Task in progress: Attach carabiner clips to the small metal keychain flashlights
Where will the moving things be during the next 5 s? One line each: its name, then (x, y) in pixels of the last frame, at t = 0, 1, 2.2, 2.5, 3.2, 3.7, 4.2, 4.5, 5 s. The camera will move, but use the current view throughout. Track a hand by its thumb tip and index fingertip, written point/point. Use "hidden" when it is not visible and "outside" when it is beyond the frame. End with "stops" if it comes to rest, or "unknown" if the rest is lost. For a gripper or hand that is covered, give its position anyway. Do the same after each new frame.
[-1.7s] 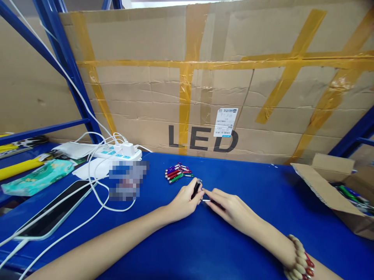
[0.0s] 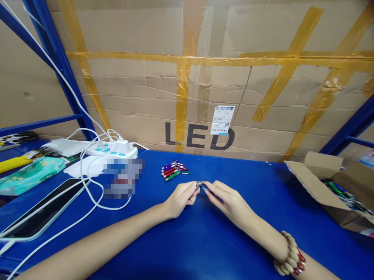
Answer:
black keychain flashlight: (195, 187) (189, 185) (191, 188) (191, 188) (190, 185) (192, 188) (193, 189) (193, 200) (201, 193)
left hand: (201, 182)/(194, 196) (202, 185)/(194, 188) (202, 187)/(196, 192) (204, 190)/(196, 191) (211, 199)/(194, 186) (212, 202)/(196, 188) (213, 202)/(198, 191) (203, 184)/(201, 195) (208, 193)/(211, 194)
right hand: (209, 194)/(199, 185) (203, 194)/(197, 187) (204, 194)/(204, 202) (207, 190)/(204, 194) (210, 189)/(201, 185) (207, 198)/(203, 199) (205, 197)/(207, 201) (211, 185)/(210, 188) (212, 186)/(212, 190)

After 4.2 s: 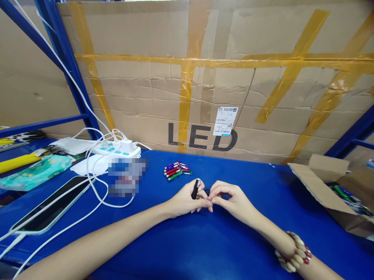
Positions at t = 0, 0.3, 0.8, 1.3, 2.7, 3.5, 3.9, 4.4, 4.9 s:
black keychain flashlight: (196, 189) (196, 199) (203, 193) (206, 199) (207, 203) (205, 197) (205, 193) (207, 201) (207, 202)
left hand: (216, 203)/(200, 191) (206, 184)/(203, 195) (211, 193)/(214, 195) (211, 202)/(217, 202) (210, 206)/(217, 206) (209, 199)/(217, 198) (208, 194)/(215, 195) (208, 202)/(213, 207) (207, 204)/(211, 209)
right hand: (208, 197)/(210, 201) (213, 185)/(213, 189) (215, 187)/(214, 190) (212, 200)/(216, 201) (210, 201)/(217, 212) (209, 195)/(214, 208) (215, 194)/(212, 194) (217, 197)/(215, 203) (210, 198)/(216, 213)

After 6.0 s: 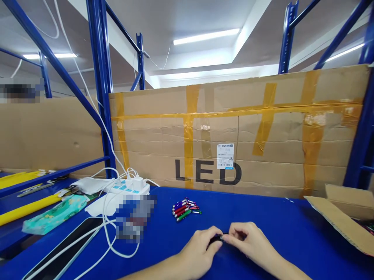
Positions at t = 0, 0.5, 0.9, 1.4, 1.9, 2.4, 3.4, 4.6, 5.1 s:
black keychain flashlight: (215, 239) (213, 237) (217, 243) (221, 242) (222, 248) (220, 245) (217, 241) (217, 237) (216, 238)
left hand: (220, 242)/(226, 242) (221, 237)/(225, 244) (225, 246)/(230, 252) (225, 246)/(228, 255) (222, 253)/(226, 257) (221, 249)/(224, 258) (222, 245)/(224, 249) (220, 240)/(224, 245) (221, 242)/(225, 248)
right hand: (221, 234)/(233, 245) (221, 235)/(220, 233) (225, 244)/(227, 242) (226, 241)/(231, 245) (225, 247)/(231, 258) (219, 242)/(233, 264) (222, 238)/(226, 243) (222, 233)/(219, 232) (225, 243)/(222, 236)

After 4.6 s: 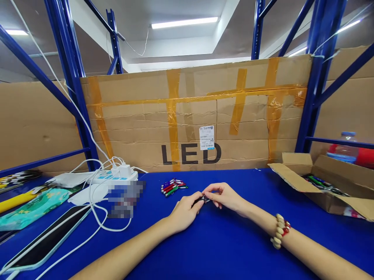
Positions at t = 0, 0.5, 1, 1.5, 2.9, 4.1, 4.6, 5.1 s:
black keychain flashlight: (200, 200) (199, 201) (198, 204) (201, 208) (204, 216) (200, 207) (201, 207) (202, 204)
left hand: (202, 201)/(206, 205) (202, 203)/(206, 207) (204, 205)/(209, 209) (204, 211)/(210, 215) (204, 219)/(209, 223) (199, 209)/(204, 214) (202, 209)/(207, 212) (205, 210)/(210, 204)
right hand: (203, 194)/(202, 196) (206, 201)/(203, 198) (204, 203)/(205, 203) (206, 211)/(209, 206) (208, 224)/(211, 217) (199, 201)/(208, 216) (202, 201)/(209, 218) (204, 198)/(211, 221)

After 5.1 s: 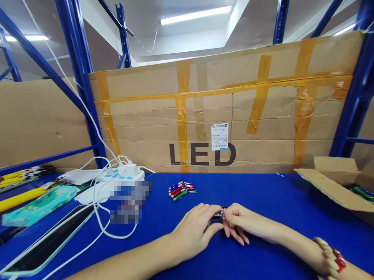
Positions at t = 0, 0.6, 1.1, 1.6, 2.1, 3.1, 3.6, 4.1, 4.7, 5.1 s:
black keychain flashlight: (216, 216) (208, 209) (203, 209) (204, 211) (209, 214) (216, 218) (218, 223) (216, 221) (215, 222) (215, 224)
left hand: (221, 224)/(226, 216) (213, 208)/(217, 211) (213, 208)/(215, 209) (215, 209)/(218, 211) (214, 215)/(218, 216) (216, 216)/(217, 223) (219, 224)/(221, 228) (218, 223)/(222, 228) (219, 224)/(224, 230) (220, 226)/(225, 233)
right hand: (220, 210)/(227, 237) (214, 204)/(222, 216) (213, 211)/(208, 206) (215, 212)/(213, 208) (216, 214)/(219, 213) (218, 221)/(223, 220) (221, 231)/(225, 227) (220, 227)/(225, 227) (221, 227)/(225, 230) (220, 231)/(225, 231)

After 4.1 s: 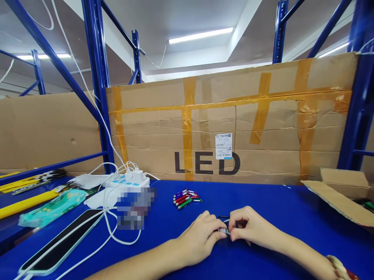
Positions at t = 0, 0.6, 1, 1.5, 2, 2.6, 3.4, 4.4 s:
left hand: (224, 233)/(228, 238) (225, 233)/(230, 240) (226, 236)/(231, 243) (226, 238)/(231, 242) (227, 240)/(232, 245) (227, 239)/(232, 243) (222, 233)/(225, 240) (226, 231)/(228, 233)
right hand: (225, 237)/(231, 238) (227, 237)/(231, 241) (226, 241)/(231, 241) (227, 244)/(232, 243) (229, 249)/(232, 244) (228, 245)/(232, 243) (221, 224)/(233, 248) (223, 228)/(237, 244)

